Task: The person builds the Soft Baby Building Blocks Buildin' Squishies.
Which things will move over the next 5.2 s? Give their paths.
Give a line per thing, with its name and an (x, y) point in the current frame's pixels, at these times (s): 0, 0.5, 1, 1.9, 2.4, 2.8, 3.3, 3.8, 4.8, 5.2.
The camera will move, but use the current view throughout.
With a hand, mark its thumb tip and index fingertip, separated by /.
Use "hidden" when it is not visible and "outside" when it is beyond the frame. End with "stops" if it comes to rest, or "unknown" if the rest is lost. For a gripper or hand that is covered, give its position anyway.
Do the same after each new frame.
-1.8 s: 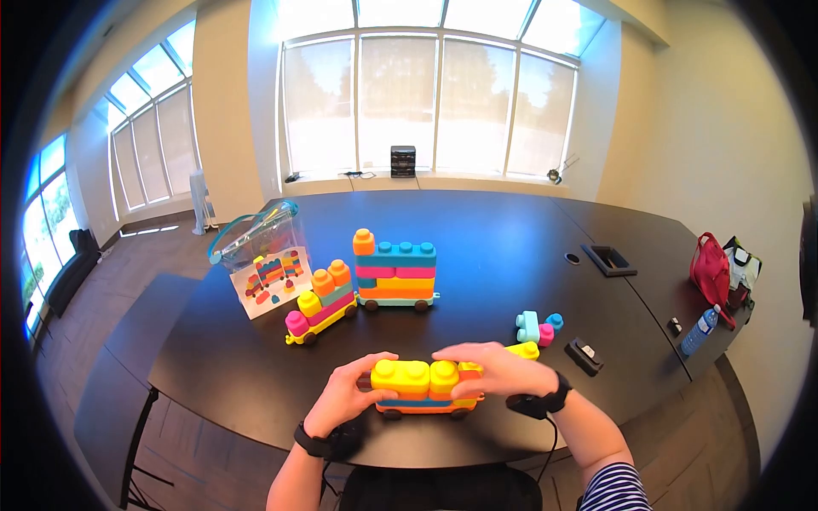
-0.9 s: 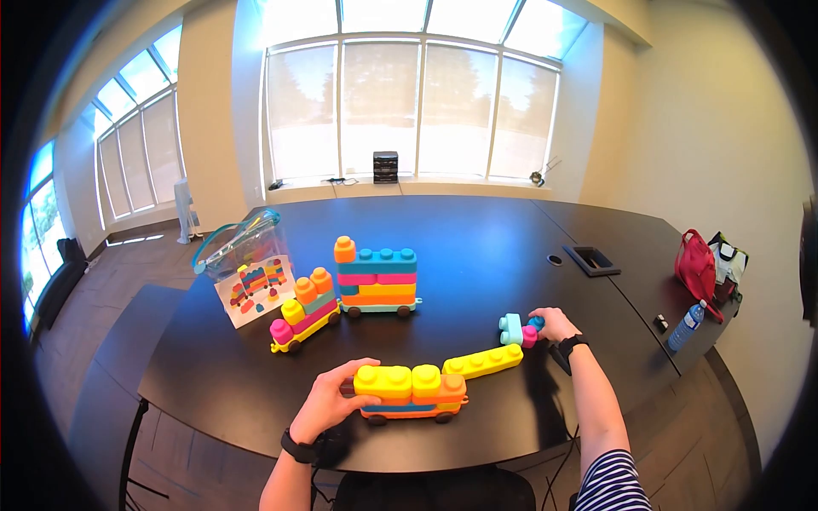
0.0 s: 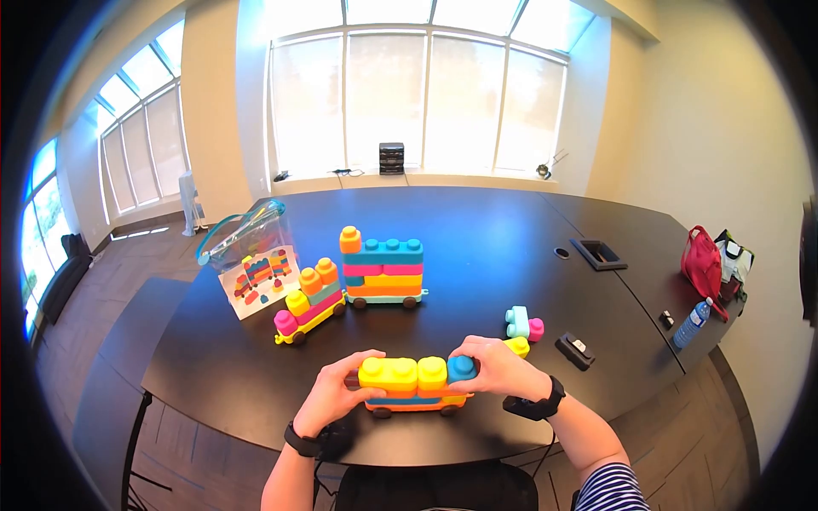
small blue block: (461, 369) (459, 370) (448, 382) stops
long yellow block: (511, 347) (511, 347) (511, 347) (397, 355) (382, 370) (384, 369) (397, 380) stops
pale turquoise two-stud block: (518, 321) (518, 321) (518, 321) (518, 321) (518, 321) (518, 321) (518, 321) (511, 321) (464, 302) (406, 346)
left hand: (384, 392)/(382, 354) (383, 393)/(382, 354) (366, 392)/(365, 354) (374, 391)/(365, 349) (377, 391)/(361, 332) (376, 391)/(367, 341) (374, 392)/(365, 356) stops
right hand: (449, 388)/(451, 362) (447, 391)/(452, 365) (457, 381)/(451, 344) (430, 365)/(411, 324) (414, 372)/(391, 345) (414, 374)/(390, 344) (497, 307)/(502, 274) (508, 337)/(511, 309) (468, 316)/(467, 279) (410, 358)/(392, 320)

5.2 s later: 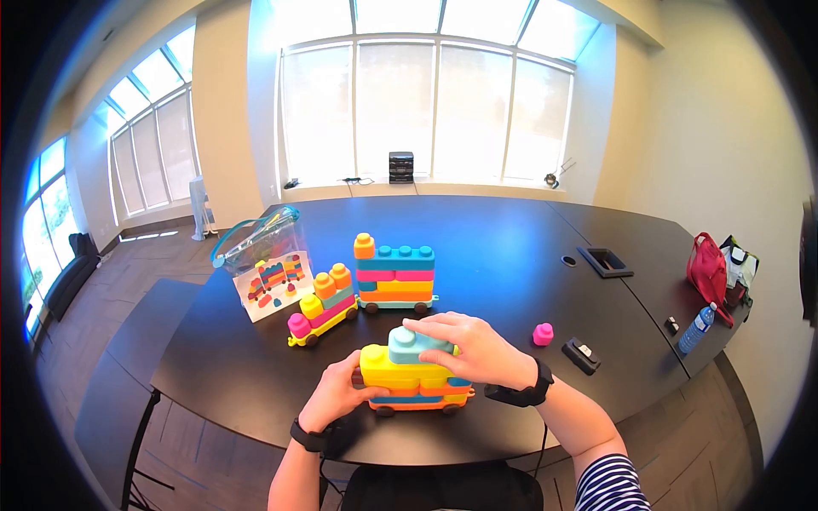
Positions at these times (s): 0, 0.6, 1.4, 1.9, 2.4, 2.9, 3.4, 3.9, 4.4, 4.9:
block train car with orange base: (415, 392) (415, 393) (419, 391) (420, 393) (418, 392) (419, 392) (453, 366) (487, 302) (485, 295) (482, 294)
small blue block: (459, 381) (459, 381) (459, 381) (459, 381) (459, 381) (459, 381) (496, 354) (522, 294) (518, 288) (514, 287)
long yellow block: (409, 368) (409, 368) (409, 368) (409, 368) (409, 368) (409, 368) (460, 345) (500, 272) (504, 258) (499, 257)
pale turquoise two-stud block: (419, 345) (419, 349) (422, 348) (422, 348) (422, 348) (422, 348) (464, 325) (499, 263) (494, 259) (490, 258)
small pink block: (542, 335) (542, 335) (540, 334) (494, 320) (468, 345) (470, 347) (506, 322) (531, 266) (527, 262) (522, 261)
left hand: (387, 391)/(379, 358) (388, 391)/(380, 358) (389, 392)/(381, 357) (389, 391)/(380, 359) (389, 391)/(380, 357) (389, 392)/(380, 359) (408, 388)/(388, 325) (424, 283)/(419, 235) (419, 281)/(416, 255) (426, 278)/(421, 254)
right hand: (423, 357)/(406, 320) (424, 362)/(408, 328) (538, 335)/(533, 311) (488, 336)/(488, 305) (460, 365)/(455, 330) (457, 377)/(454, 336) (485, 369)/(482, 340) (512, 308)/(515, 294) (509, 304)/(511, 290) (503, 303)/(509, 288)

